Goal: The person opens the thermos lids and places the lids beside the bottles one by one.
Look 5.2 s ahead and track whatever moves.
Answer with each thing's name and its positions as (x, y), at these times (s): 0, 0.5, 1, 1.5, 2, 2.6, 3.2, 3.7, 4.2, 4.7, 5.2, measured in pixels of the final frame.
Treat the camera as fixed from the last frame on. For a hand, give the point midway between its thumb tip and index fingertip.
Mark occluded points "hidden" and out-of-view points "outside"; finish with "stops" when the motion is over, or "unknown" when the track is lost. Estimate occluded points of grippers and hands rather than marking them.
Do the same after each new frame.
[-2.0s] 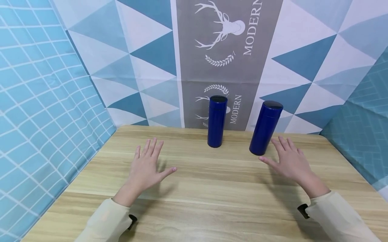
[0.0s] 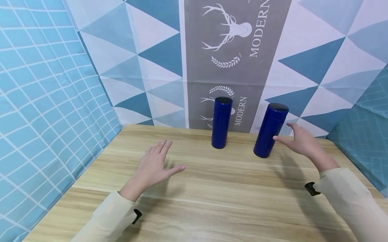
dark blue thermos with lid: (270, 132) (270, 132) (270, 132) (270, 133) (271, 135) (265, 138) (255, 140) (244, 145) (234, 152) (227, 155) (221, 160)
left hand: (173, 154) (176, 157) (178, 161) (180, 163) (195, 159) (203, 155) (206, 151) (213, 150) (217, 149) (222, 151) (223, 154)
right hand: (280, 130) (280, 120) (280, 110) (277, 108) (276, 111) (273, 112) (258, 116) (244, 121) (233, 127) (225, 131) (218, 136)

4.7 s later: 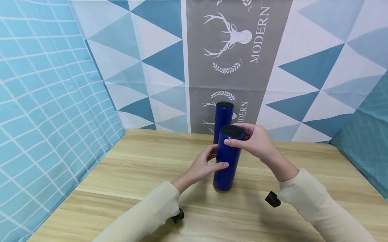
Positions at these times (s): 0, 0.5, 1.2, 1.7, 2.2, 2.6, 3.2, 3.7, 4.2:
dark blue thermos with lid: (227, 159) (222, 164) (220, 169) stops
left hand: (222, 155) (223, 158) (222, 163) (220, 166) (222, 166) (222, 165) (222, 165) (222, 167) (222, 169)
right hand: (225, 135) (219, 140) (216, 147) (214, 149) (217, 148) (214, 146) (210, 146) stops

